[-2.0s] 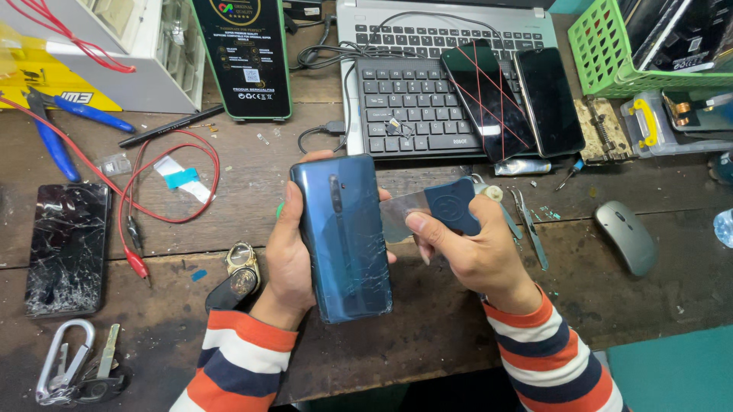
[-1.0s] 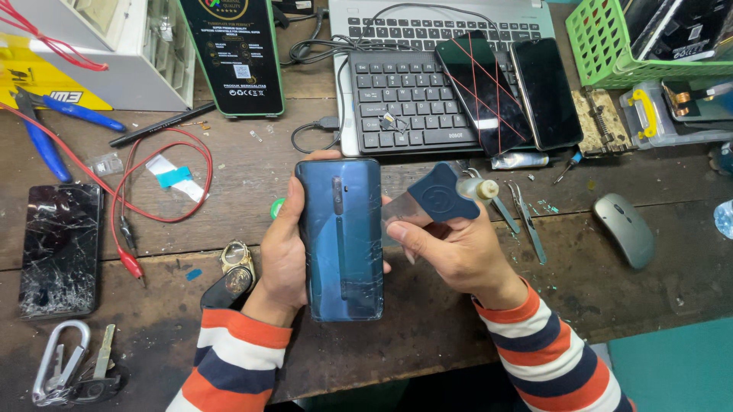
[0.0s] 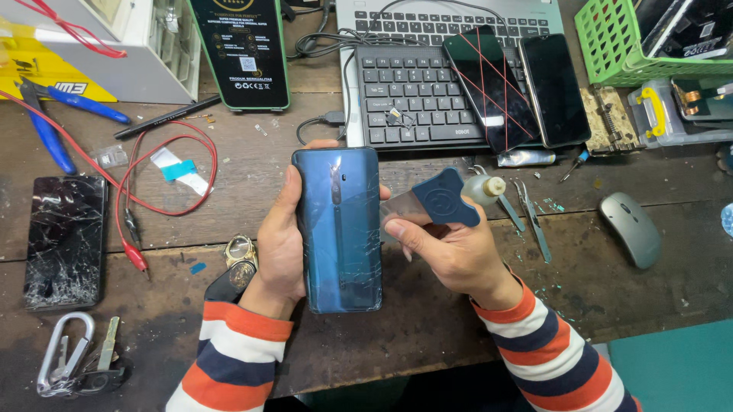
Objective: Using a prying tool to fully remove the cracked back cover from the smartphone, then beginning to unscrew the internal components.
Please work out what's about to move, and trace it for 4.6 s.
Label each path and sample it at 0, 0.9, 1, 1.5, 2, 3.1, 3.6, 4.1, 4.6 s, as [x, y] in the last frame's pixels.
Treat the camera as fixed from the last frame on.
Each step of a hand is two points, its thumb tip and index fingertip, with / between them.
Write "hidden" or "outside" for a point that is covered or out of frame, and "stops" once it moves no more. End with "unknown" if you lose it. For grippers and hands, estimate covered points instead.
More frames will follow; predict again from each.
blue smartphone with cracked back: [339, 230] [349, 237] [351, 239] [346, 234] [352, 235] [373, 255] stops
metal prying tool with blue handle: [426, 203] [426, 201] [425, 202] [419, 194] [420, 188] [453, 177] [453, 175] [456, 175] [472, 164]
left hand: [291, 167]/[337, 151] [307, 175]/[352, 160] [312, 175]/[354, 164] [297, 169]/[348, 156] [310, 178]/[358, 159] [353, 209]/[406, 198] [353, 206]/[414, 201] [354, 208]/[416, 203] [347, 207]/[411, 192]
right hand: [392, 228]/[389, 231] [400, 232]/[405, 239] [399, 235]/[400, 239] [401, 220]/[409, 231] [410, 203]/[405, 205] [449, 193]/[435, 205] [451, 194]/[431, 213] [457, 191]/[437, 212] [471, 176]/[461, 191]

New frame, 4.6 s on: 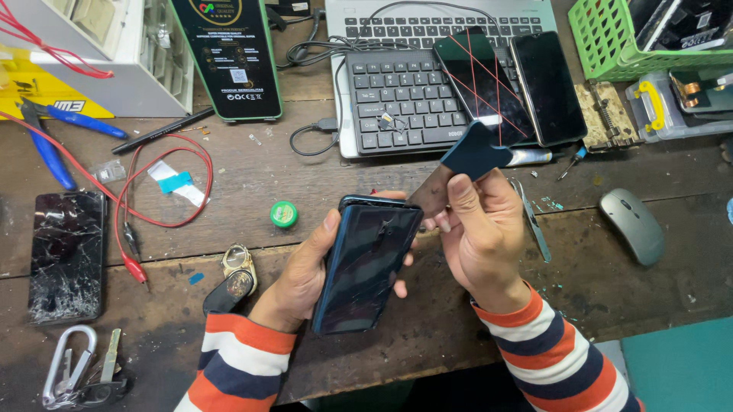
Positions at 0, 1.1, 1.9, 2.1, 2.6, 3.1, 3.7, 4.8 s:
blue smartphone with cracked back: [364, 263] [318, 240] [323, 234] [322, 233] stops
metal prying tool with blue handle: [458, 167] [441, 250] [437, 264] [429, 273] [418, 274] [410, 267] [413, 266] [420, 254]
left hand: [335, 214]/[401, 197] [255, 191]/[355, 185] [261, 197]/[359, 184] [260, 195]/[356, 182] [252, 191]/[340, 170] [256, 193]/[359, 188] [249, 190]/[350, 183] [258, 195]/[344, 174]
right hand: [457, 180]/[449, 195] [411, 248]/[401, 245] [386, 238]/[374, 239] [383, 239]/[386, 248] [376, 241]/[379, 243] [378, 232]/[378, 241] [376, 235]/[374, 244] [382, 228]/[370, 229]

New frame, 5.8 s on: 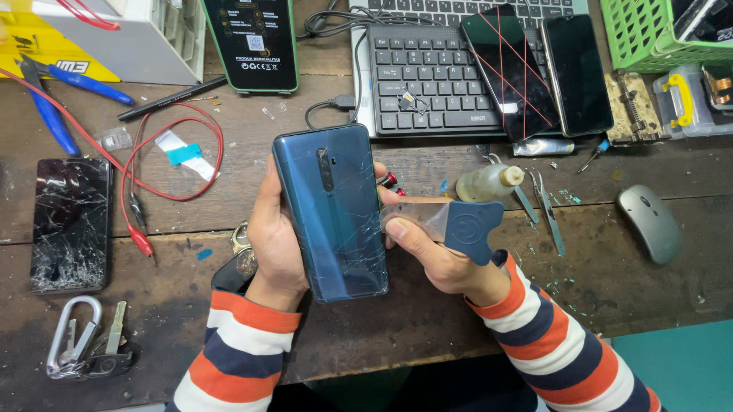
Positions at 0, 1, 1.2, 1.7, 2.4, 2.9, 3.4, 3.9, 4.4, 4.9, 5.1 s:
blue smartphone with cracked back: [332, 212] [336, 205] [340, 204] [321, 200] [320, 200] [323, 201] [324, 203] stops
metal prying tool with blue handle: [444, 222] [451, 223] [454, 209] [469, 235] [444, 249] [441, 251] [437, 250] [438, 248] [444, 234] [445, 220] [442, 215]
left hand: [274, 156]/[381, 168] [271, 154]/[378, 159] [273, 156]/[369, 145] [249, 159]/[339, 137] [249, 164]/[344, 138] [252, 173]/[342, 139] [254, 175]/[342, 140] [257, 174]/[345, 145] [261, 173]/[349, 146] [265, 173]/[354, 147] [261, 170]/[366, 159]
right hand: [396, 226]/[383, 195] [405, 212]/[379, 191] [413, 204]/[394, 187] [412, 221]/[399, 235] [390, 225]/[384, 218] [393, 220]/[384, 216] [395, 218]/[387, 220] [399, 217]/[394, 229] [396, 215]/[390, 233] [397, 213]/[388, 207] [397, 215]/[391, 206]

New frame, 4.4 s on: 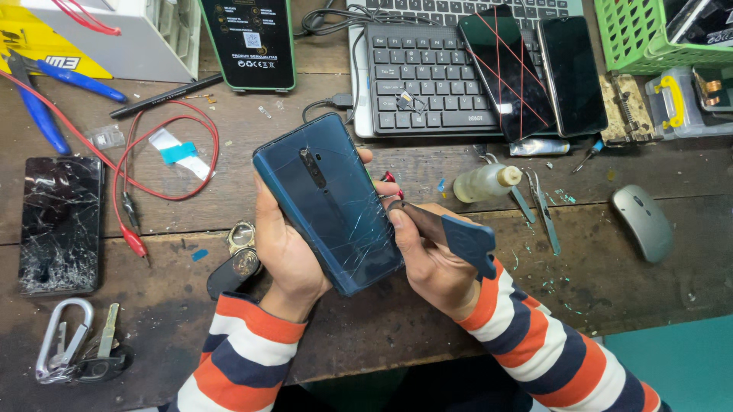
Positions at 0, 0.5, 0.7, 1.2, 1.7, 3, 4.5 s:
blue smartphone with cracked back: [330, 203] [332, 203] [330, 204] [326, 200] [307, 193] [304, 191] [313, 194]
metal prying tool with blue handle: [444, 232] [445, 219] [442, 214] [445, 195] [442, 202] [425, 245] [435, 221]
left hand: [261, 171]/[350, 144] [265, 170]/[355, 145] [261, 168]/[367, 157] [255, 162]/[350, 141] [230, 165]/[318, 126] [229, 173]/[314, 130] [240, 176]/[326, 138]
right hand: [397, 214]/[390, 232] [397, 211]/[387, 206] [396, 214]/[390, 204] [394, 216]/[388, 226] [392, 218]/[388, 227] [382, 224]/[381, 220] [386, 214]/[381, 206]

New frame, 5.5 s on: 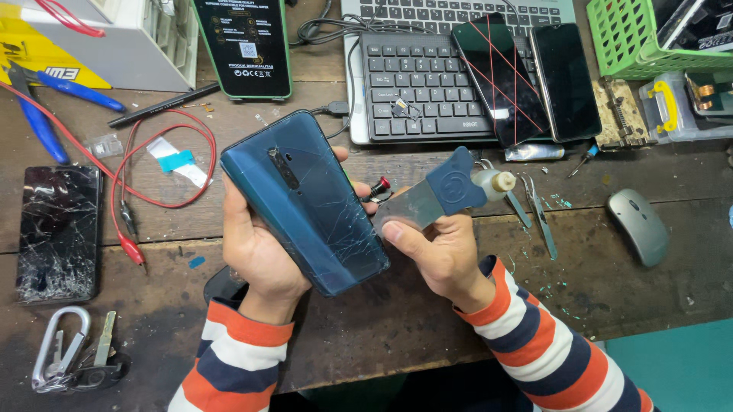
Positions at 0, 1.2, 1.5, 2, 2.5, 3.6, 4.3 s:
blue smartphone with cracked back: [306, 203] [309, 201] [304, 202] [304, 200] [294, 198] [289, 197] [287, 196]
metal prying tool with blue handle: [433, 198] [428, 193] [430, 200] [432, 209] [427, 209] [421, 216] [421, 211]
left hand: [231, 176]/[330, 147] [239, 175]/[323, 140] [229, 177]/[321, 146] [225, 176]/[316, 141] [215, 171]/[305, 138] [213, 168]/[301, 134] [210, 161]/[305, 134]
right hand: [389, 226]/[383, 227] [383, 219]/[382, 237] [378, 221]/[370, 211] [381, 220]/[371, 208] [380, 223]/[388, 251] [370, 226]/[395, 263] [374, 234]/[375, 238]

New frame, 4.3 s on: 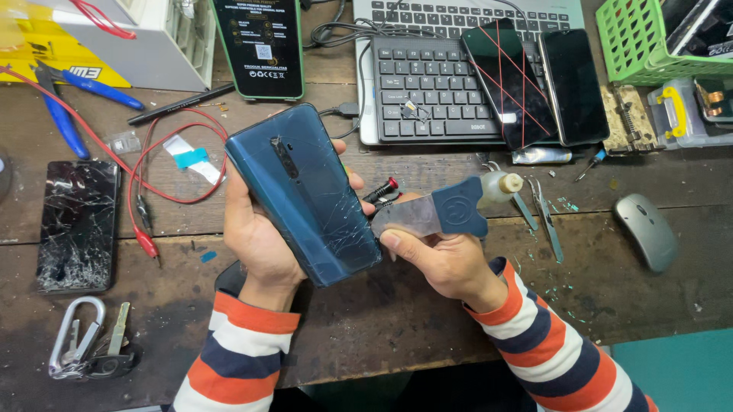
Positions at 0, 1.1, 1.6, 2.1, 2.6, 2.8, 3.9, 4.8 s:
blue smartphone with cracked back: [305, 195] [296, 189] [298, 191] [299, 192] [301, 192] [300, 191] [293, 189] [283, 186]
metal prying tool with blue handle: [434, 213] [444, 225] [434, 246] [447, 232] [446, 217] [444, 212] [440, 193] [449, 219]
left hand: [232, 159]/[323, 135] [216, 167]/[300, 120] [221, 174]/[315, 135] [221, 175]/[304, 131] [224, 174]/[313, 135] [224, 174]/[327, 142] [209, 173]/[311, 130] [198, 177]/[285, 127]
right hand: [387, 234]/[388, 238] [396, 232]/[393, 238] [386, 231]/[388, 233] [390, 228]/[388, 244] [394, 225]/[393, 250] [393, 224]/[389, 236] [414, 211]/[404, 228] [396, 223]/[393, 222]

